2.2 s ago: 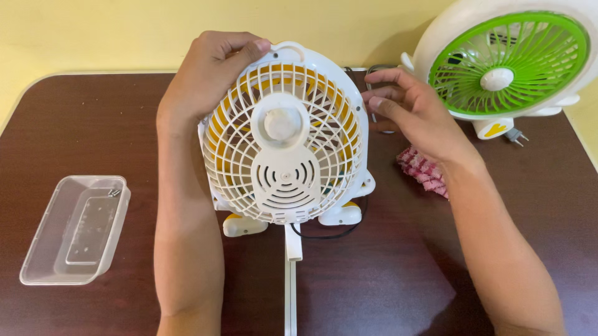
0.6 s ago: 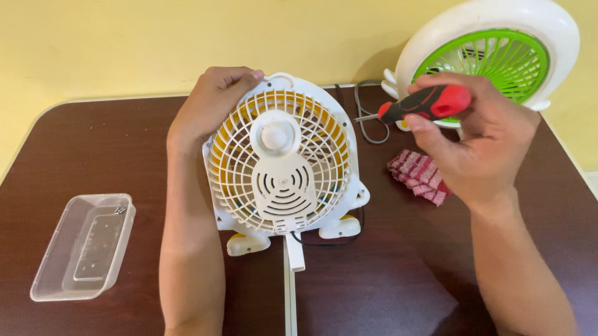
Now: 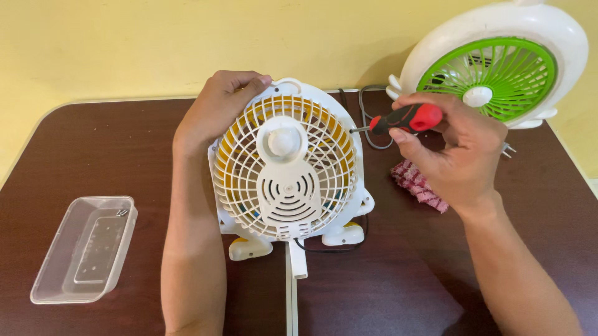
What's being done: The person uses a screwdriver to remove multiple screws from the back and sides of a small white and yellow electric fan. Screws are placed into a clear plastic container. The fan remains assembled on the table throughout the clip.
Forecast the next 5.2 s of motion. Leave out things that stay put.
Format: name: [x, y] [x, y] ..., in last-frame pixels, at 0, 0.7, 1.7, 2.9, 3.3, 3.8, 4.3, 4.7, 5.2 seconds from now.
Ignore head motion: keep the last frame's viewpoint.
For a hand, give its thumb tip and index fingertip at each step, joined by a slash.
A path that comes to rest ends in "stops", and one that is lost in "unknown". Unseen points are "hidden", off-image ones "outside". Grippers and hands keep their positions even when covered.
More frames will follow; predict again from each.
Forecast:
white and yellow electric fan: [286, 170] [287, 169] [288, 169] [305, 151] [311, 117] [336, 138] [327, 142] [338, 160] [348, 163]
red and black screwdriver: [392, 121] [373, 135] [373, 128] [417, 166] [431, 141] [482, 105] [458, 88] [443, 88] [477, 66]
left hand: [265, 80]/[271, 83] [264, 79]/[270, 90] [265, 78]/[271, 93] [263, 62]/[268, 70] [234, 53]/[249, 51] [276, 103]/[269, 92] [284, 98]/[290, 78] [292, 102]/[295, 112] [306, 93]/[308, 109]
right hand: [397, 134]/[409, 102] [362, 152]/[388, 118] [401, 140]/[395, 111] [374, 131]/[364, 129] [398, 110]/[397, 105] [429, 85]/[434, 68] [400, 68]/[405, 52] [386, 76]/[399, 59] [496, 68]/[498, 59]

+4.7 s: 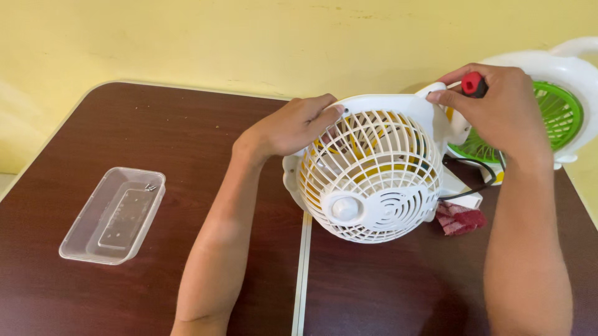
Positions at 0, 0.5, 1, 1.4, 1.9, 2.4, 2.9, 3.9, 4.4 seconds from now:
white and yellow electric fan: [371, 168] [382, 172] [388, 179] [389, 181] [386, 178] [390, 175] [393, 173] stops
red and black screwdriver: [484, 117] [524, 100] [445, 112] [420, 124] [412, 127] [421, 128] [414, 117] [420, 114] [427, 117]
left hand: [339, 108]/[338, 117] [355, 101]/[351, 117] [364, 108]/[359, 122] [369, 109]/[359, 127] [364, 107]/[357, 124] [369, 103]/[354, 123] [371, 101]/[355, 121] stops
right hand: [431, 97]/[445, 83] [544, 105]/[545, 98] [458, 119]/[503, 99] [420, 130]/[463, 113] [404, 139]/[441, 120] [423, 158]/[440, 115] [418, 138]/[448, 113] [422, 131]/[443, 93] [422, 142]/[450, 88]

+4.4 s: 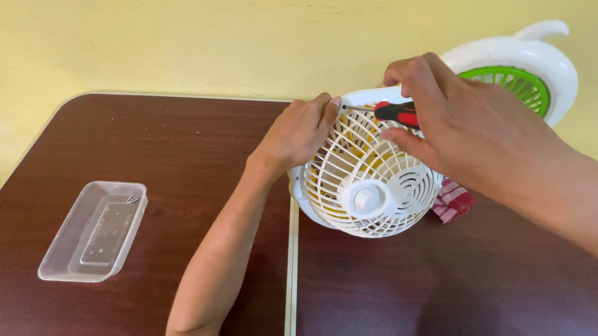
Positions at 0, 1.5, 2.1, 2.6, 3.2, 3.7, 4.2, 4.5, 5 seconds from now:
white and yellow electric fan: [369, 165] [365, 162] [366, 161] [367, 158] [369, 153] [371, 163] [378, 160] [382, 163] [389, 169]
red and black screwdriver: [390, 112] [385, 111] [386, 114] [387, 115] [416, 85] [368, 99] [355, 154] [367, 190] [392, 209]
left hand: [339, 96]/[329, 117] [332, 99]/[320, 121] [331, 100]/[320, 122] [334, 97]/[322, 116] [330, 96]/[323, 113] [332, 113]/[341, 116] [348, 145]/[362, 136] [362, 171]/[373, 149] [373, 181]/[377, 157]
right hand: [387, 137]/[409, 83] [389, 132]/[407, 64] [393, 135]/[403, 71] [394, 135]/[404, 74] [418, 109]/[444, 68] [355, 133]/[380, 104] [368, 175]/[384, 157] [375, 197]/[380, 176] [396, 208]/[399, 195]

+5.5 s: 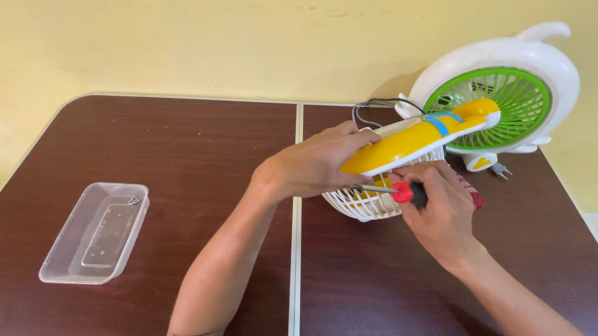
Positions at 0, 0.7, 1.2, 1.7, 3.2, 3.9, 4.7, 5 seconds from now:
white and yellow electric fan: [392, 157] [371, 147] [361, 148] [361, 149] [368, 147] [364, 146] [353, 150] [344, 161]
red and black screwdriver: [404, 192] [435, 140] [391, 122] [376, 115] [388, 99] [429, 94] [457, 68] [442, 83]
left hand: [369, 185]/[379, 138] [331, 111]/[347, 91] [323, 105]/[338, 88] [324, 104]/[339, 92] [333, 103]/[345, 84] [323, 105]/[328, 95] [312, 118]/[312, 103] [343, 112]/[340, 100]
right hand: [395, 183]/[409, 179] [444, 160]/[467, 140] [405, 148]/[399, 119] [387, 136]/[381, 111] [384, 106]/[407, 97] [428, 107]/[453, 106] [418, 98]/[447, 99] [412, 99]/[433, 105]

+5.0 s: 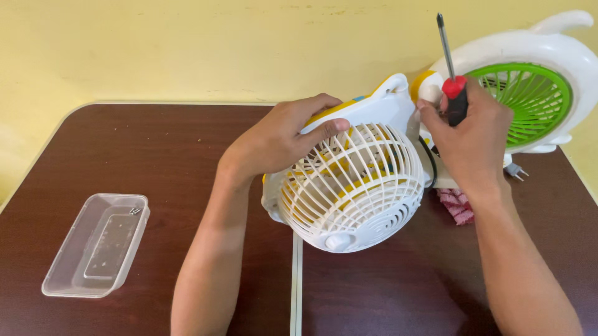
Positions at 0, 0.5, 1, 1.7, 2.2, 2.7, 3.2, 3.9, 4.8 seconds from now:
white and yellow electric fan: [348, 173] [323, 177] [322, 193] [328, 193] [315, 208] [326, 222] [316, 220] [323, 220] [307, 220]
red and black screwdriver: [453, 86] [441, 100] [438, 98] [422, 104] [360, 102] [119, 203] [66, 213] [61, 203] [315, 115]
small metal screw: hidden hidden hidden hidden hidden hidden hidden [38, 228] [235, 126]
left hand: [345, 123]/[342, 108] [313, 107]/[316, 113] [319, 103]/[327, 106] [298, 131]/[302, 145] [279, 143]/[289, 156] [260, 155]/[275, 143] [273, 165]/[284, 150] [251, 156]/[259, 143] [266, 156]/[280, 155]
right hand: [421, 104]/[443, 111] [399, 116]/[428, 119] [401, 119]/[428, 127] [392, 125]/[415, 129] [343, 138]/[344, 127] [138, 213]/[137, 181] [78, 216]/[64, 196] [81, 204]/[62, 184] [340, 129]/[352, 107]

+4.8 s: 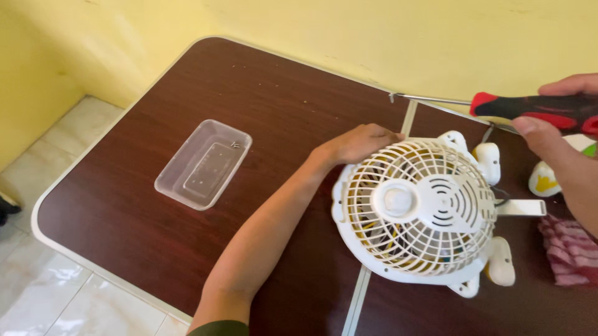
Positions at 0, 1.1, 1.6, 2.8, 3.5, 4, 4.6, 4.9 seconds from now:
white and yellow electric fan: [419, 211] [454, 204] [451, 208] [441, 210] [418, 225] [440, 224] stops
red and black screwdriver: [495, 105] outside [594, 150] [587, 148] [570, 153] [549, 157] [587, 144] [545, 155]
small metal screw: [392, 96] [492, 118] [489, 129] [488, 131] [472, 136] [457, 142] [483, 142] [499, 160]
left hand: [400, 135]/[407, 138] [435, 127]/[427, 141] [431, 130]/[426, 147] [427, 132]/[423, 148] [409, 151]/[392, 165] [448, 151]/[458, 129] [477, 148]/[495, 118] [505, 170]/[526, 144]
right hand: [527, 129]/[551, 108] outside outside outside [590, 166]/outside [573, 171]/[595, 152] [553, 159]/[579, 143] [494, 168]/[497, 162]

